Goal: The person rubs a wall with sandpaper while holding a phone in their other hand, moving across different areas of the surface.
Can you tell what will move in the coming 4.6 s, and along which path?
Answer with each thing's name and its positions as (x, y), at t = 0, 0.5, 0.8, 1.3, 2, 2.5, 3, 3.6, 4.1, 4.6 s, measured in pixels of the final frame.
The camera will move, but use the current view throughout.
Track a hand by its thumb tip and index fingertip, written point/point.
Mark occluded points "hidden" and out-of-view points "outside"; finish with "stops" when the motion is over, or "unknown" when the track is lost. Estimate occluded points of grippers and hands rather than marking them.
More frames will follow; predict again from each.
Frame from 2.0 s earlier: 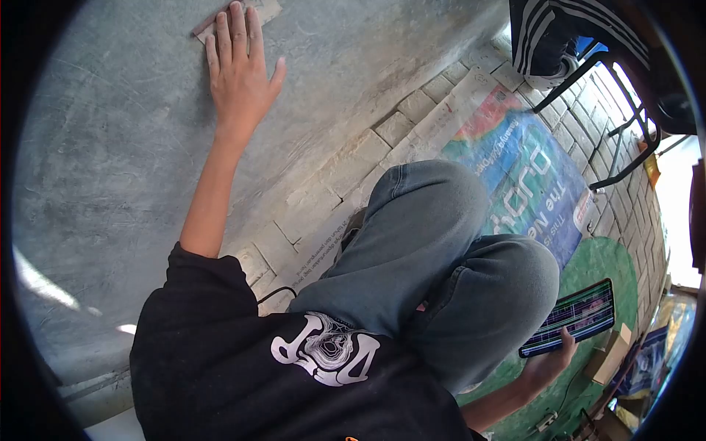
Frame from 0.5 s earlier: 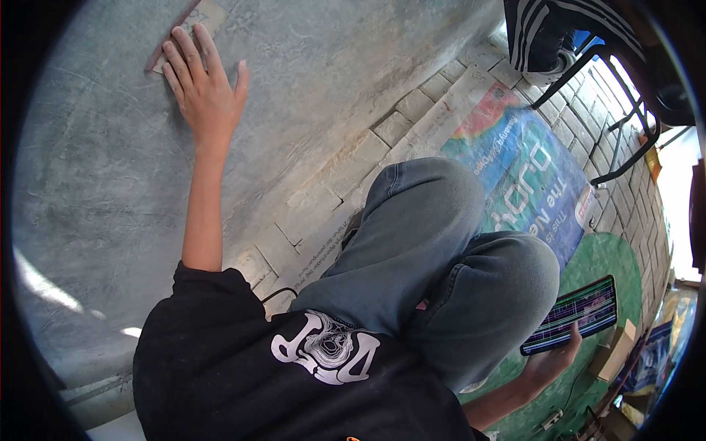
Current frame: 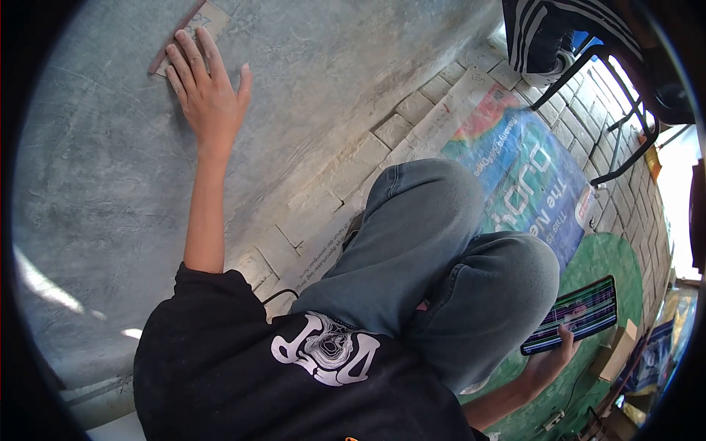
folded piece of sandpaper: (190, 39) (203, 19) (213, 45) (206, 26) outside (214, 26) (201, 7) (216, 25) (214, 45) (195, 44)
smartphone with striped screen: (571, 315) (572, 317) (572, 314) (571, 313) (572, 312) (571, 313) (573, 313) (573, 314) (572, 315) (564, 333)
left hand: (249, 62)/(207, 29) (265, 45)/(224, 10) (260, 71)/(226, 35) (263, 52)/(228, 15) (248, 34)/outside (251, 65)/(222, 16) (250, 44)/outside (258, 60)/(231, 16) (257, 73)/(223, 35) (245, 73)/(206, 37)
right hand: (565, 327)/(577, 311) (574, 329)/(573, 316) (575, 325)/(575, 311) (575, 324)/(573, 312) (572, 320)/(583, 302) (584, 327)/(589, 306) (583, 323)/(579, 306) (586, 326)/(581, 310) (592, 337)/(583, 312) (601, 356)/(589, 321)

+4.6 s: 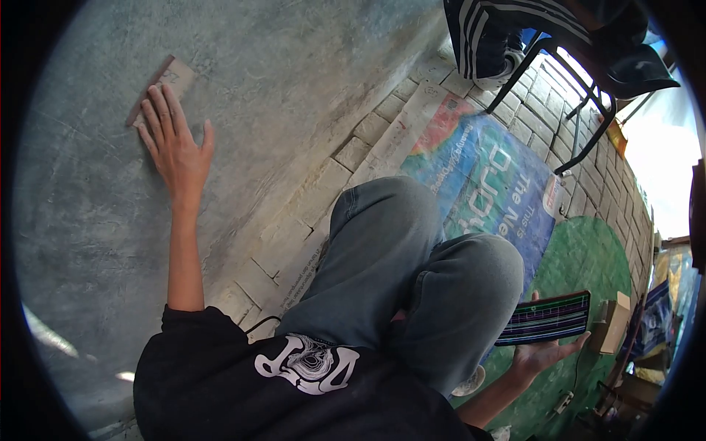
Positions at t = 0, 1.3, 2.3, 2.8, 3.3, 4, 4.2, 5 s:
folded piece of sandpaper: (161, 93) (149, 65) (176, 88) (104, 75) (99, 84) (114, 97) (126, 95) hidden
smartphone with striped screen: (544, 319) (542, 309) (542, 305) (541, 305) (542, 302) (540, 298) (532, 287) (535, 283)
left hand: (207, 117)/(170, 86) (204, 87)/(160, 56) (220, 111)/(182, 80) (167, 83)/(115, 64) (165, 92)/(113, 74) (182, 83)/(126, 64) (189, 101)/(144, 76) unknown
right hand: (587, 332)/(568, 303) (546, 303)/(554, 297) (555, 303)/(555, 295) (564, 314)/(553, 294) (557, 312)/(545, 296) (556, 306)/(546, 291) (552, 296)/(541, 280) (560, 290)/(549, 274)

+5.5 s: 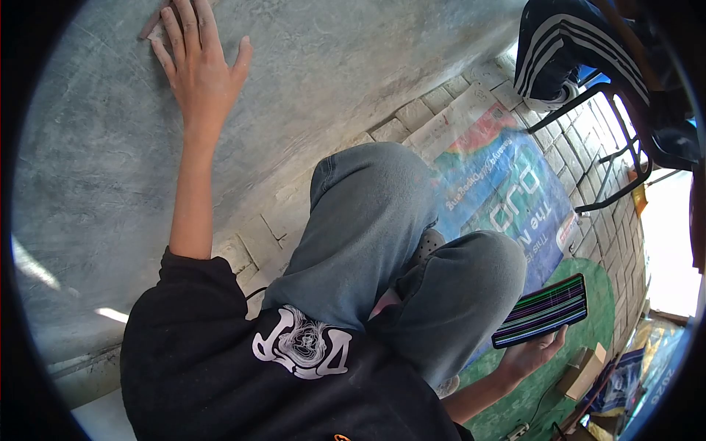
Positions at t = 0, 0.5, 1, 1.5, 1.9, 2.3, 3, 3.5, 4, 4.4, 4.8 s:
folded piece of sandpaper: hidden hidden hidden hidden (196, 11) (172, 10) (167, 10) (181, 10) (194, 10) (205, 10) hidden

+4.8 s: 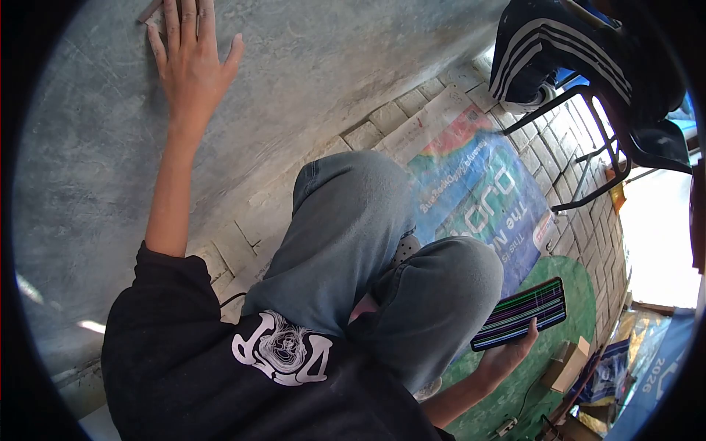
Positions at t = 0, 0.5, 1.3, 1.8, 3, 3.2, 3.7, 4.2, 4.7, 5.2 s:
right hand: (538, 323)/(527, 311) (538, 316)/(528, 304) (538, 318)/(528, 306) (538, 318)/(528, 308) (538, 318)/(527, 306) (541, 320)/(531, 306) (523, 332)/(525, 313) (497, 333)/(522, 305) (488, 336)/(522, 305) (491, 311)/(528, 302)

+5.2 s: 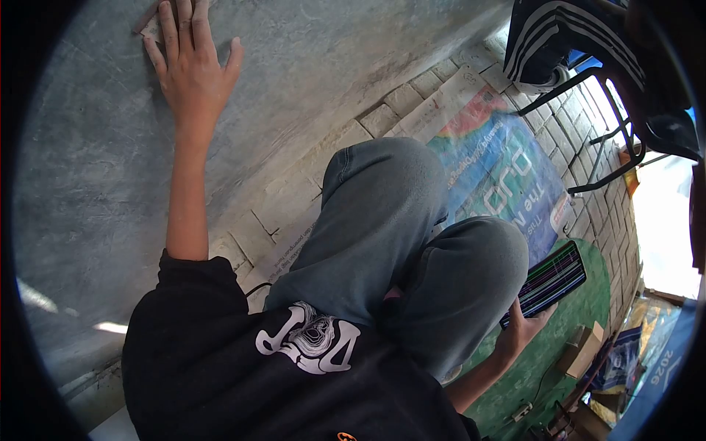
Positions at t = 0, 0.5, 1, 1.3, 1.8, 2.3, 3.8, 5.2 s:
right hand: (517, 294)/(551, 285) (526, 317)/(549, 285) (515, 300)/(549, 289) (520, 293)/(551, 287) (520, 317)/(549, 290) (526, 314)/(547, 292) (517, 308)/(550, 295) (556, 313)/(554, 304)

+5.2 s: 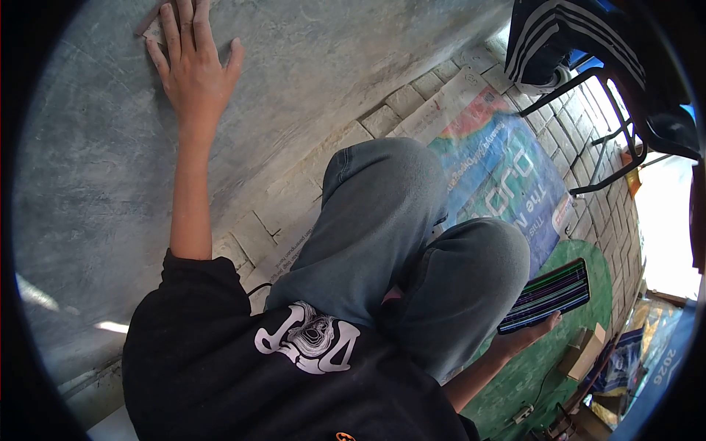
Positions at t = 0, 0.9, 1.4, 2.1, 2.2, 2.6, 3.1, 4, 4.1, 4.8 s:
folded piece of sandpaper: hidden (203, 23) (165, 1) hidden hidden hidden hidden hidden hidden hidden

